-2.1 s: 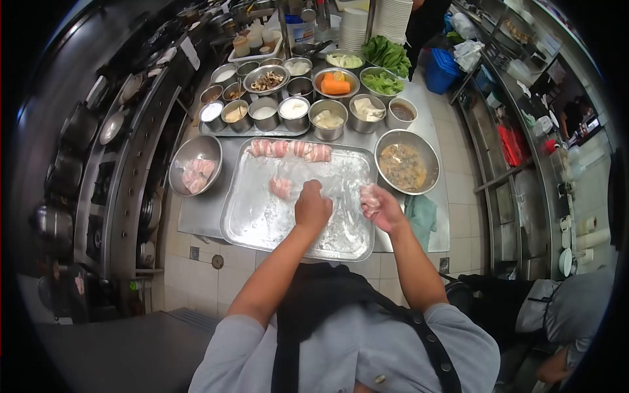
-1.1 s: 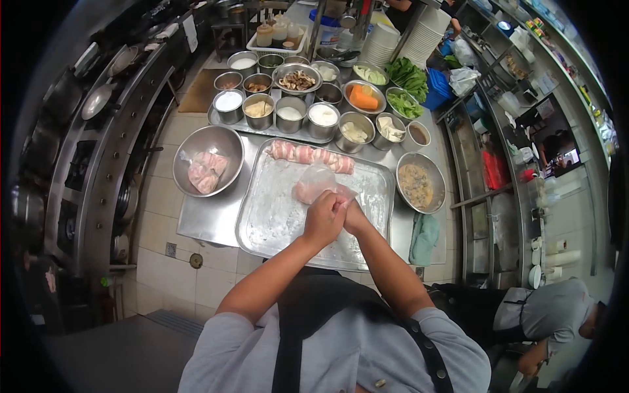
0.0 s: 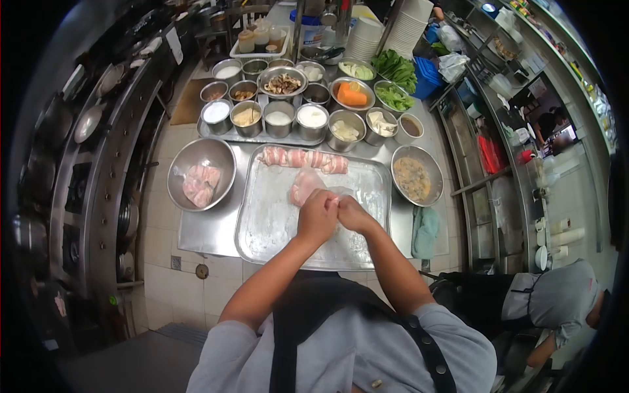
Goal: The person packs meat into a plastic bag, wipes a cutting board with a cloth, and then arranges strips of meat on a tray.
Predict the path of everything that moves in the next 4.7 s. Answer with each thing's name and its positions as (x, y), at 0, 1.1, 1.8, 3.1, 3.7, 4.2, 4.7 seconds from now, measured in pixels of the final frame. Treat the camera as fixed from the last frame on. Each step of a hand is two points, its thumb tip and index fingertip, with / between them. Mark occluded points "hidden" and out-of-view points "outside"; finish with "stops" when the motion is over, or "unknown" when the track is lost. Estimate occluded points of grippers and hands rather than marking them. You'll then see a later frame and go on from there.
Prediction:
clear plastic bag: (311, 187) (325, 189) (340, 193) (316, 187) stops
bunch of pink meat rolls: (337, 164) (336, 166) (369, 180) (321, 186) (323, 178) (321, 178) hidden
left hand: (336, 200)/(334, 199) (311, 184)/(310, 187) (329, 187)/(327, 188) (342, 196)/(340, 196) (346, 192)/(344, 192) (352, 191)/(350, 190) (348, 182)/(346, 180)
right hand: (330, 204)/(325, 204) (336, 170)/(338, 164) (386, 173)/(365, 166) (318, 185)/(312, 180) (328, 188)/(326, 185) (323, 183)/(322, 180) (317, 188)/(316, 181)

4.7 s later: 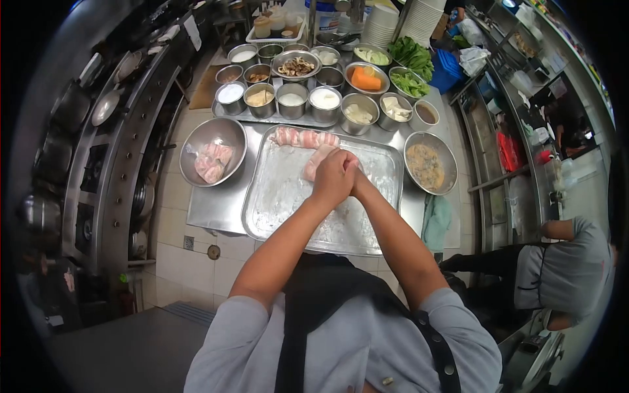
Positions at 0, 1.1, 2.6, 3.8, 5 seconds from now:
clear plastic bag: (321, 163) (292, 184) (292, 185) (284, 188) (290, 191)
bunch of pink meat rolls: (329, 140) (325, 140) (316, 190) hidden hidden
bunch of pink meat rolls: (308, 139) (308, 139) (308, 139) (308, 139) (327, 152)
left hand: (354, 161)/(352, 159) (316, 204)/(303, 198) (319, 216)/(316, 216) (296, 205)/(294, 206) (308, 225)/(298, 216)
right hand: (324, 166)/(323, 159) (331, 143)/(324, 129) (315, 190)/(305, 179) (317, 215)/(308, 211) (334, 144)/(316, 143)

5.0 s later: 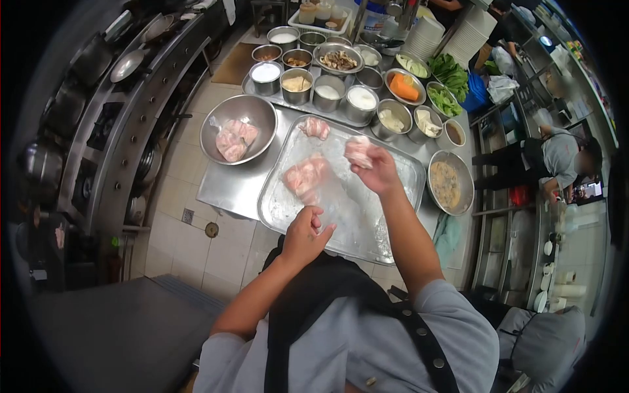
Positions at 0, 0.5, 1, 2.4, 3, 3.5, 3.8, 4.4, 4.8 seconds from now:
bunch of pink meat rolls: (359, 152) (381, 216) (334, 198) hidden hidden hidden hidden hidden hidden
bunch of pink meat rolls: (316, 128) (316, 128) (316, 128) (313, 129) (312, 134) (306, 131) (351, 124) (384, 231) (343, 214)
left hand: (331, 224)/(322, 213) (335, 219)/(330, 212) (331, 212)/(330, 211) (304, 212)/(300, 208) (234, 214)/(232, 215) (234, 215)/(232, 216) (292, 222)/(285, 209) (344, 214)/(340, 199) (337, 212)/(339, 203)
right hand: (371, 147)/(352, 142) (396, 211)/(375, 201) (323, 206)/(326, 191) (321, 129)/(309, 115) (309, 133)/(310, 120) (303, 124)/(300, 125) (366, 115)/(347, 98) (403, 222)/(392, 216) (342, 206)/(342, 205)

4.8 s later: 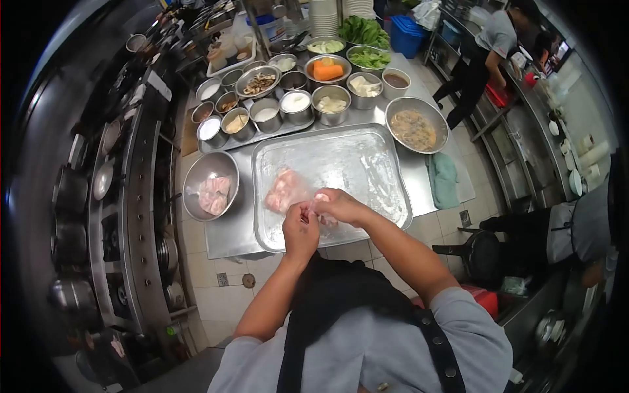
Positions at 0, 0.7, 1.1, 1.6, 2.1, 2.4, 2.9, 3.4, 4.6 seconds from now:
clear plastic bag: (291, 195) (288, 194) (287, 191) (291, 192) (292, 192) (290, 192) (286, 190) (301, 194) (243, 221)
bunch of pink meat rolls: (324, 208) (291, 194) (286, 189) hidden hidden hidden hidden hidden hidden
left hand: (314, 210)/(311, 201) (303, 203)/(302, 202) (300, 197)/(297, 196) (309, 188)/(307, 188) (314, 197)/(313, 196) (313, 193)/(311, 194) (312, 189)/(306, 189) (338, 213)/(318, 204) (216, 226)/(199, 195)
right hand: (313, 203)/(315, 202) (304, 196)/(300, 192) (301, 200)/(301, 186) (314, 192)/(313, 192) (300, 201)/(301, 200) (302, 209)/(305, 195) (294, 205)/(288, 194) (399, 190)/(403, 175) (220, 218)/(216, 211)

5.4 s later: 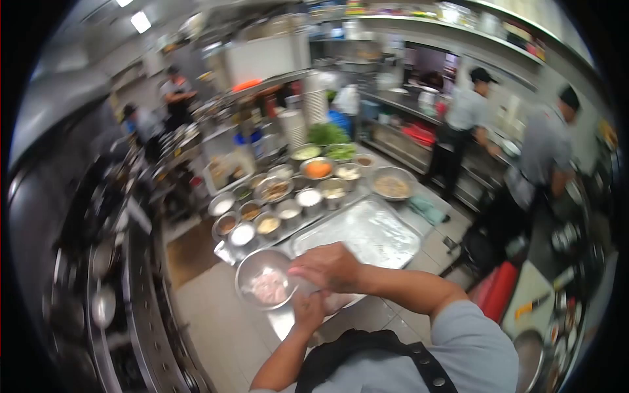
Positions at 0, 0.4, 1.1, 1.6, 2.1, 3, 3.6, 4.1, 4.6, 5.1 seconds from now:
clear plastic bag: (329, 297) (363, 318) (300, 363) (253, 359) (306, 353) (337, 357) (278, 352) (275, 329) (277, 329) (279, 332)
left hand: (317, 290)/(322, 289) (347, 293)/(346, 291) (304, 338)/(299, 331) (254, 357)/(254, 352) (308, 336)/(309, 332) (326, 325)/(327, 319) (273, 343)/(275, 340) (271, 329)/(273, 325) (275, 327)/(277, 324) (279, 327)/(279, 326)
right hand: (298, 276)/(293, 264) (332, 298)/(344, 284) (293, 341)/(290, 332) (260, 357)/(270, 357) (315, 340)/(315, 348) (328, 316)/(322, 317) (276, 339)/(281, 339) (273, 335)/(273, 330) (278, 332)/(280, 327) (280, 330)/(281, 325)

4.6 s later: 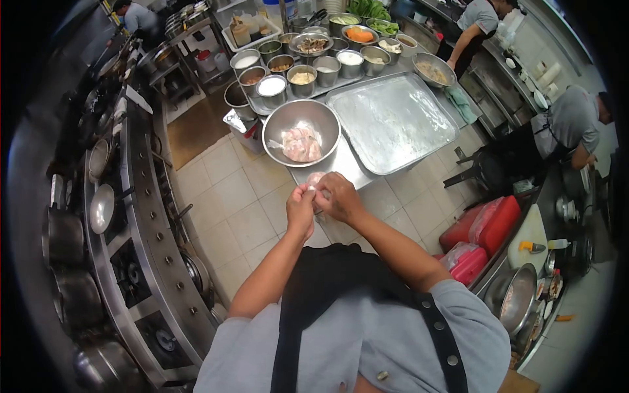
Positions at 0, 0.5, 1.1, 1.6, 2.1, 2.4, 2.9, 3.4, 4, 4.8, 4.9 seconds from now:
clear plastic bag: (316, 189) (317, 193) (320, 194) (316, 188) (317, 193) (312, 191) (316, 198) (322, 202) (316, 202) (308, 191) (306, 191)
left hand: (312, 187)/(314, 183) (318, 187)/(316, 187) (319, 187)/(318, 186) (315, 183)/(316, 184) (313, 179)/(313, 184) (310, 181)/(307, 177) (310, 181)/(302, 175) (312, 181)/(314, 184) (313, 183)/(312, 180) (314, 193)/(307, 192) (313, 193)/(306, 193)
right hand: (319, 191)/(323, 185) (322, 189)/(321, 184) (326, 187)/(326, 183) (320, 192)/(321, 187) (318, 188)/(323, 187) (317, 190)/(323, 192) (321, 192)/(323, 188) (318, 188)/(319, 181) (320, 186)/(323, 180) (308, 180)/(321, 185) (304, 180)/(319, 187)

